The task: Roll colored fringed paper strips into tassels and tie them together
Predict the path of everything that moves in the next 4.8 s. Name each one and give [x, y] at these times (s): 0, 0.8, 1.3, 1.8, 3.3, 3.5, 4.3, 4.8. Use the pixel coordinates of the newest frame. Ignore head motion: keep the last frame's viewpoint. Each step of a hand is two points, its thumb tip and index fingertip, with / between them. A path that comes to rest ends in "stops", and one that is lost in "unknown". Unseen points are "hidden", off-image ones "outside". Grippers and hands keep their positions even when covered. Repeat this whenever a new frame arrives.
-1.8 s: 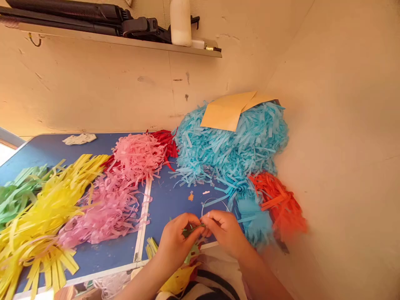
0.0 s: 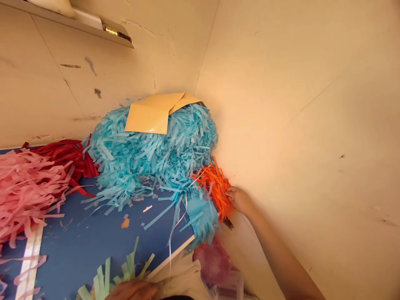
orange fringed paper strip: [219, 188] [224, 190] [193, 181] [122, 236] [107, 244] [118, 241] [102, 251] [106, 248]
right hand: [229, 197]/[226, 200] [234, 178]/[232, 180] [192, 162]/[192, 166] [115, 201]/[117, 205] [146, 228]/[145, 218] [170, 216]/[169, 215] [118, 235]/[123, 239] [121, 233]/[125, 237]

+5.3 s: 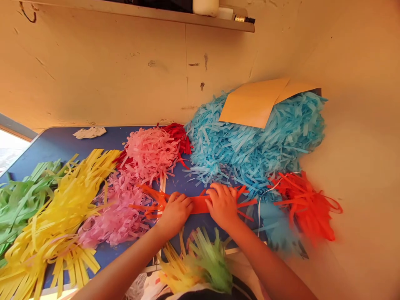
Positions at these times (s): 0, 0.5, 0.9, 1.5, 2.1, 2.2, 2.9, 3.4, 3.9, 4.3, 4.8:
left hand: [190, 207]/[193, 208] [182, 215]/[193, 208] [191, 206]/[191, 207] [187, 203]/[190, 204] [184, 203]/[191, 205] [185, 204]/[190, 206] [183, 214]/[189, 204] [186, 210]/[192, 206] [185, 210]/[184, 213] [186, 205]/[181, 213] [188, 209]/[193, 209]
right hand: [207, 201]/[207, 198] [208, 210]/[202, 205] [206, 204]/[203, 202] [205, 199]/[202, 197] [207, 200]/[202, 195] [204, 200]/[201, 198] [204, 203]/[202, 206] [206, 207]/[201, 206] [210, 205]/[210, 207] [209, 199]/[216, 205] [204, 207]/[207, 208]

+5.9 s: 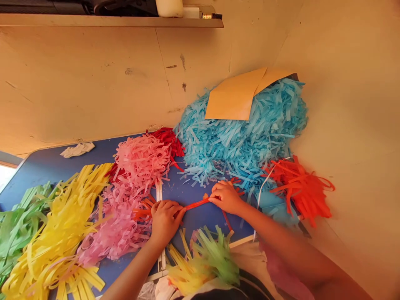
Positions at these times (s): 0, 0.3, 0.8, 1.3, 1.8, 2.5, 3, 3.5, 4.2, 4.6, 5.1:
orange fringed paper strip: [196, 205] [196, 205] [194, 205] [193, 203] [196, 203] [194, 203] [186, 211] [187, 250] [154, 242] [199, 245] [201, 233]
left hand: [185, 208]/[184, 210] [185, 207]/[183, 212] [188, 208]/[193, 209] [189, 205]/[190, 208] [186, 205]/[186, 208] [191, 205]/[197, 206] [172, 214]/[180, 213] [170, 224]/[176, 221] [143, 205]/[141, 216] [203, 216]/[208, 217] [204, 219]/[209, 222]
right hand: [210, 199]/[211, 201] [209, 197]/[213, 200] [200, 202]/[204, 206] [197, 201]/[199, 202] [207, 197]/[210, 199] [199, 200]/[200, 204] [180, 209]/[190, 222] [174, 224]/[181, 217] [229, 221]/[222, 221] [219, 211]/[215, 211] [212, 218]/[213, 212]

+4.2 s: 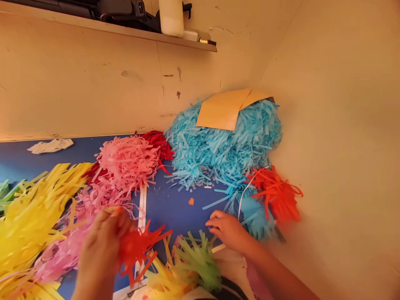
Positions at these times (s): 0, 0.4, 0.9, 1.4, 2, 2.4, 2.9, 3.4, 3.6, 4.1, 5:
orange fringed paper strip: [134, 246] [182, 248] [179, 240] [177, 237] [182, 240] [190, 236] [199, 220] [212, 236] [218, 238] [206, 279] [193, 265]
thin white ribbon: [242, 194] [242, 194] [242, 194] [242, 194] [242, 194] [242, 194] [242, 194] [249, 208] [256, 211] [215, 227] [198, 227]
left hand: [127, 206]/[123, 218] [188, 218]/[193, 220] [189, 222]/[193, 225] [192, 226]/[194, 226] [198, 230]/[198, 230] [195, 228]/[201, 230] [197, 224]/[196, 230] [204, 222]/[199, 233] [209, 218]/[208, 225] [209, 236]/[207, 245] [194, 228]/[190, 227]
right hand: [213, 226]/[206, 227] [204, 215]/[200, 214] [197, 221]/[198, 215] [203, 222]/[201, 222] [203, 226]/[200, 230] [204, 225]/[201, 228] [214, 214]/[211, 216] [265, 174]/[260, 178] [260, 184]/[254, 187] [230, 196]/[226, 200] [201, 229]/[200, 236]

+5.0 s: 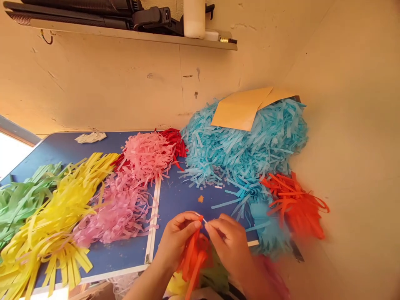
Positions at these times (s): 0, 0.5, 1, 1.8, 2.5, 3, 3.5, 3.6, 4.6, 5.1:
orange fringed paper strip: [195, 252] [211, 234] [207, 271] stops
light blue paper tassel: [201, 172] [201, 172] [206, 167] [195, 230] [198, 233] [192, 230] [197, 235] [199, 237] [202, 237] [202, 237]
thin white ribbon: [205, 222] [212, 214] [264, 205] [204, 188] [207, 194] [208, 203] [204, 209] [201, 207] [261, 220] [215, 184]
light pink fringed paper pile: [148, 155] [148, 155] [148, 155] [148, 155] [148, 155] [148, 155] [148, 155] [148, 155] [148, 155] [127, 154]
left hand: [201, 222]/[198, 221] [216, 233]/[212, 229] [219, 175]/[222, 178] [201, 202]/[200, 203] [202, 208]/[203, 207] [198, 209]/[198, 204] [203, 215]/[197, 211] [203, 218]/[197, 215] [209, 211]/[208, 210] [125, 161]/[130, 153]
right hand: [208, 224]/[206, 231] [232, 216]/[228, 225] [273, 212]/[267, 221] [205, 200]/[201, 204] [209, 205]/[206, 210] [215, 210]/[210, 206] [211, 215]/[208, 212] [210, 215]/[208, 210] [299, 173]/[306, 163] [220, 190]/[215, 187]

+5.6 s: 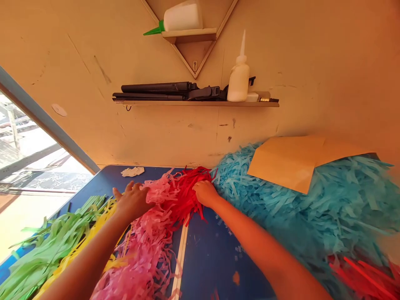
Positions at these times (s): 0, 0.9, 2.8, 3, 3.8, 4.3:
red fringed paper strip: [191, 187] [194, 186] [218, 279] [220, 284] [228, 277] [227, 280]
light pink fringed paper pile: [157, 192] [158, 200] stops
left hand: [155, 200]/[150, 190] [186, 199]/[186, 200] [196, 293]/[210, 291] [207, 292]/[218, 288] [214, 287]/[225, 281] [208, 275]/[221, 269]
right hand: [196, 191]/[192, 191] [203, 189]/[198, 187] [253, 236]/[253, 231] [317, 260]/[304, 247] [278, 269]/[259, 249] [236, 282]/[229, 278]

